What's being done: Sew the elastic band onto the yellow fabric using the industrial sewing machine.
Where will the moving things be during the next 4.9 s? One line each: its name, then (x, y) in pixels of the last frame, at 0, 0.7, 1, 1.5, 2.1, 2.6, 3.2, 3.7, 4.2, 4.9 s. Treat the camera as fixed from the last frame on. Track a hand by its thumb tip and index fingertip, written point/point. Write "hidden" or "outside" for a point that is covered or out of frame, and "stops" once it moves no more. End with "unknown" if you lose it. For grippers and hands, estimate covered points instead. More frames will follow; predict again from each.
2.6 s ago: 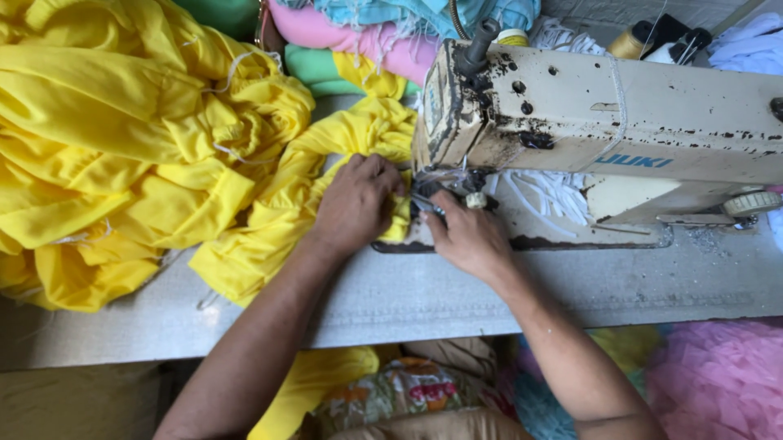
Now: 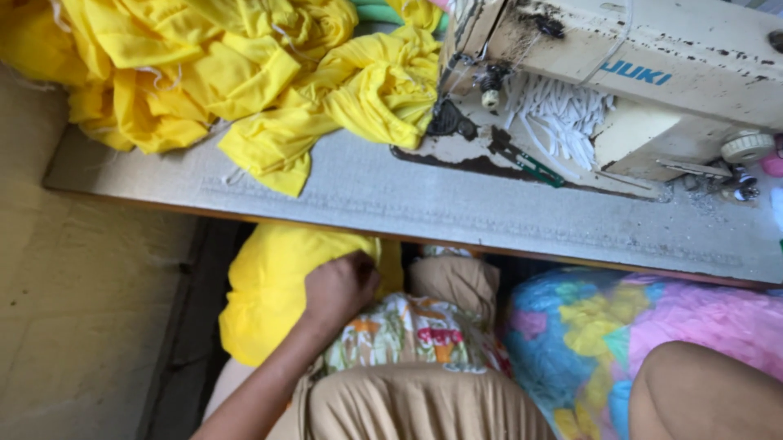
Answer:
yellow fabric piece: (288, 284) (276, 285) (312, 273) (465, 351) (443, 264) (446, 268) (451, 264) (439, 239) stops
white elastic band: hidden hidden hidden hidden hidden hidden (516, 188) (472, 257) (387, 222) (417, 315)
left hand: (374, 280)/(365, 273) (370, 291)/(354, 273) (274, 256)/(285, 248) (390, 286)/(392, 288) (423, 180)/(430, 173) (423, 165)/(432, 150) (448, 233)/(457, 209) (381, 272)/(417, 261) (234, 215)/(234, 210) (419, 270)/(427, 233)

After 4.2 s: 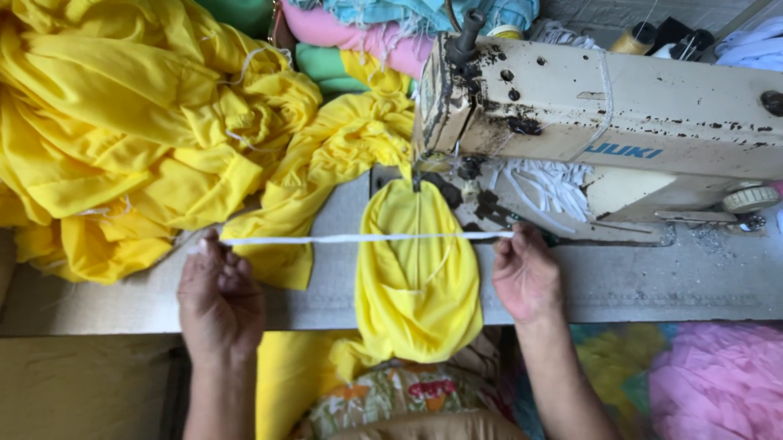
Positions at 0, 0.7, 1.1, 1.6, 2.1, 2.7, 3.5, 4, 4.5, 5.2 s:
green thread snips: (508, 221) (508, 221) (508, 221) (508, 221) (508, 221) (508, 221) (508, 221) (508, 221) (508, 221) (458, 209)
yellow fabric piece: (418, 271) (418, 271) (418, 271) (418, 271) (407, 281) (403, 272) (409, 275) (411, 289) (416, 296) (386, 281)
white elastic band: (367, 237) (404, 327) (404, 319) (422, 276) (422, 280) (421, 273) (420, 255) (446, 217) (446, 221) (423, 226)
left hand: (212, 247)/(212, 242) (401, 283)/(407, 244) (401, 282)/(406, 251) (416, 208)/(421, 201) (413, 216)/(411, 210) (399, 221)/(414, 214) (409, 202)/(409, 200) (451, 236)/(427, 188) (439, 240)/(436, 198) (421, 232)/(429, 223)
right hand: (520, 240)/(519, 228) (407, 292)/(403, 274) (405, 289)/(408, 271) (433, 209)/(430, 204) (430, 220)/(428, 211) (442, 228)/(426, 225) (448, 218)/(425, 202) (686, 229)/(673, 223) (545, 248)/(549, 233) (462, 228)/(478, 214)

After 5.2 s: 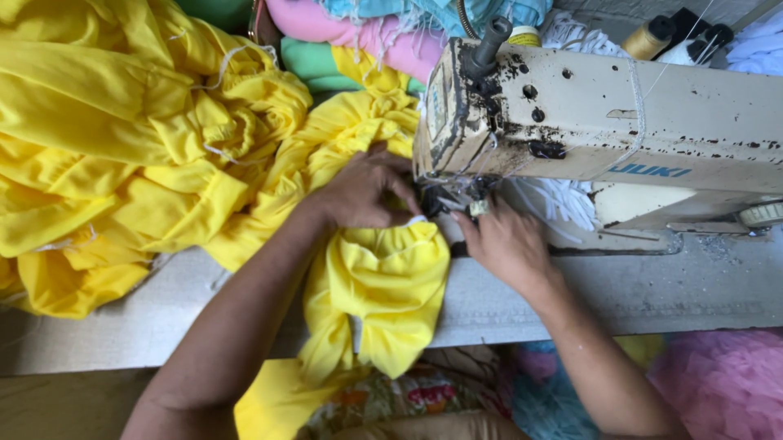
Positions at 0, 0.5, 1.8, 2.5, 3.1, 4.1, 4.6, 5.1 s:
green thread snips: (455, 203) (462, 197) (500, 196) stops
yellow fabric piece: (382, 287) (375, 285) (293, 239) (306, 261) (257, 266) (276, 215) (269, 242) (299, 206)
white elastic band: (417, 220) (420, 217) (388, 204) (412, 245) (397, 195) (385, 184) (385, 179) (389, 227)
left hand: (415, 225)/(423, 216) (399, 237)/(412, 206) (390, 252)/(377, 221) (396, 335)/(432, 307) (397, 258)/(415, 240) (373, 270)/(375, 247) (398, 258)/(394, 243) (354, 281)/(346, 269)
right hand: (457, 220)/(473, 205) (460, 208)/(479, 204) (418, 321)/(417, 317) (428, 310)/(426, 264) (408, 312)/(400, 303) (410, 253)/(402, 231) (420, 297)/(424, 285) (405, 292)/(416, 254)

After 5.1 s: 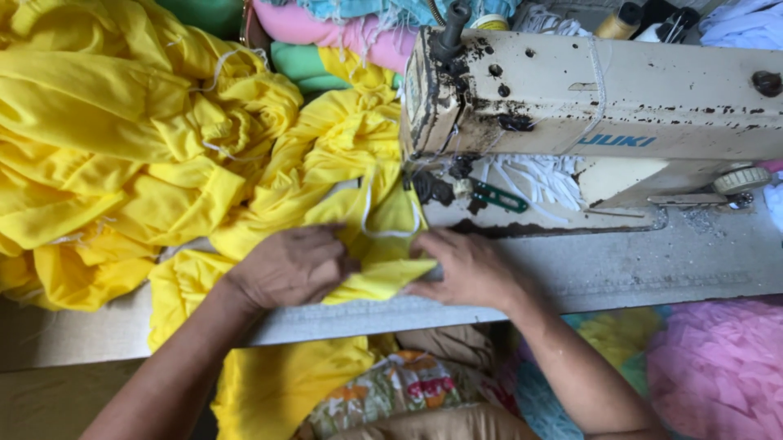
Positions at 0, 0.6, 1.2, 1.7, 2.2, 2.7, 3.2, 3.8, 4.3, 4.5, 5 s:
yellow fabric piece: (294, 218) (299, 265) (291, 266) (262, 264) (325, 250) (266, 249) (293, 273) (268, 264) (257, 233) (268, 232) (271, 272)
white elastic band: (382, 232) (406, 256) (387, 225) (376, 222) (365, 219) (387, 240) (408, 259) (399, 238) (392, 220) (389, 212) hidden
left hand: (349, 286)/(341, 276) (402, 353)/(397, 336) (405, 348)/(388, 322) (392, 267)/(406, 247) (354, 223)/(355, 208) (409, 233)/(387, 213) (393, 347)/(425, 322) (389, 269)/(406, 247) (355, 223)/(367, 213) (364, 278)/(350, 277) (389, 261)/(398, 246)
right hand: (402, 295)/(411, 257) (429, 316)/(430, 329) (419, 316)/(404, 306) (409, 306)/(400, 301) (399, 220)/(388, 212) (383, 335)/(388, 330) (424, 314)/(418, 274) (407, 313)/(397, 308) (403, 224)/(394, 219) (407, 239)/(393, 225) (405, 337)/(401, 331)

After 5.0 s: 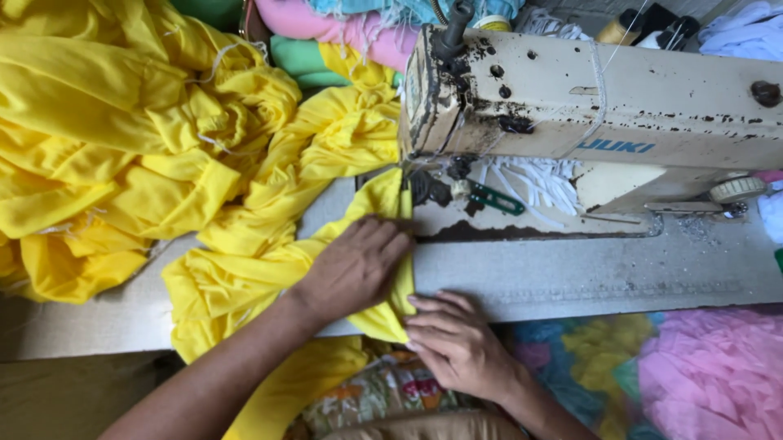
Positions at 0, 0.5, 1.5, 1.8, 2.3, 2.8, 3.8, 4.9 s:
yellow fabric piece: (275, 269) (267, 242) (280, 227) (253, 201) (256, 211) stops
yellow fabric piece: hidden hidden (276, 375) (276, 375) (249, 340) (256, 328) outside (413, 276)
left hand: (394, 261)/(404, 246) (380, 230)/(397, 207) (391, 236)/(400, 223) (374, 189)/(378, 170) (317, 350)/(323, 342) (334, 321)/(332, 317) outside (385, 177)/(383, 167)
right hand: (409, 339)/(404, 332) (410, 266)/(401, 261) (411, 282)/(398, 279) (379, 230)/(360, 213) (365, 347)/(357, 327) (336, 341)/(332, 300) outside/(363, 409) (471, 175)/(479, 176)

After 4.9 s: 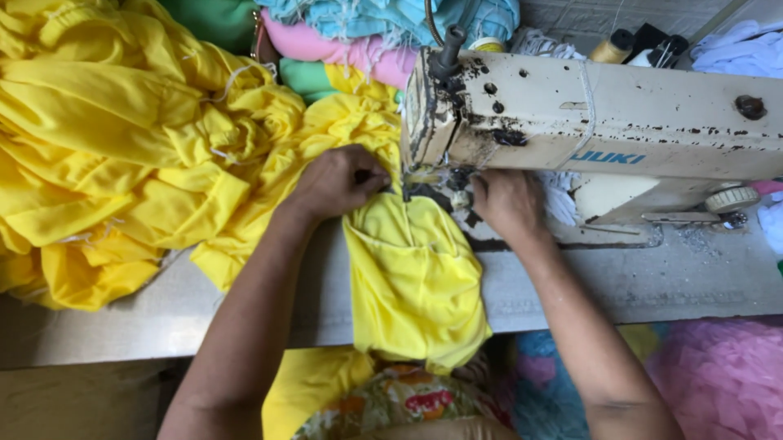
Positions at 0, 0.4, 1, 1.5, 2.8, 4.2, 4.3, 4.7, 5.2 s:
yellow fabric piece: (414, 279) (408, 280) (408, 280) (408, 280) (415, 301) (417, 300) (417, 301) stops
white elastic band: hidden (487, 205) (328, 274) (395, 307) (406, 294) (409, 266) (410, 265) (435, 223) (437, 227)
left hand: (387, 182)/(385, 173) (394, 260)/(399, 237) (209, 273)/(217, 271) (298, 275)/(301, 264) (401, 221)/(399, 214) (390, 218)/(398, 217) (392, 218)/(399, 216) (442, 245)/(418, 196) (441, 252)/(423, 204)
right hand: (470, 182)/(477, 183) (458, 249)/(459, 246) (459, 290)/(455, 283) (498, 267)/(496, 260) (417, 225)/(414, 219) (435, 228)/(412, 218) (436, 228)/(415, 214) (640, 215)/(647, 219) (588, 228)/(600, 230)

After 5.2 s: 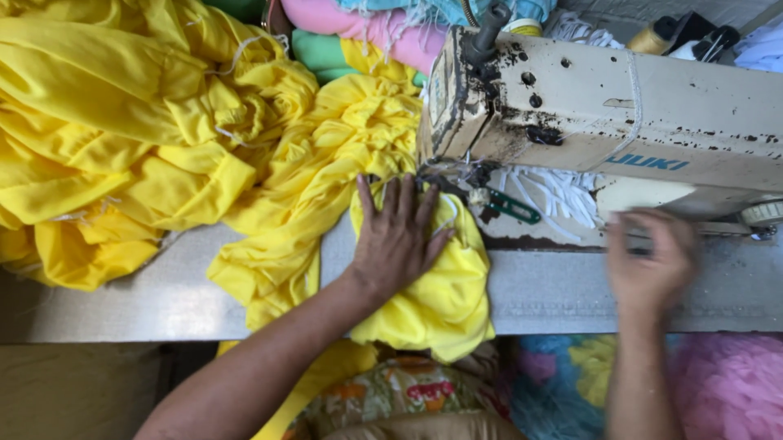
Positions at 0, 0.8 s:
green thread snips: (513, 207) (475, 213)
yellow fabric piece: (431, 287) (393, 293)
white elastic band: (451, 208) (425, 228)
left hand: (455, 233)/(438, 183) (429, 237)/(446, 221)
right hand: (610, 217)/(622, 219) (468, 223)/(480, 210)

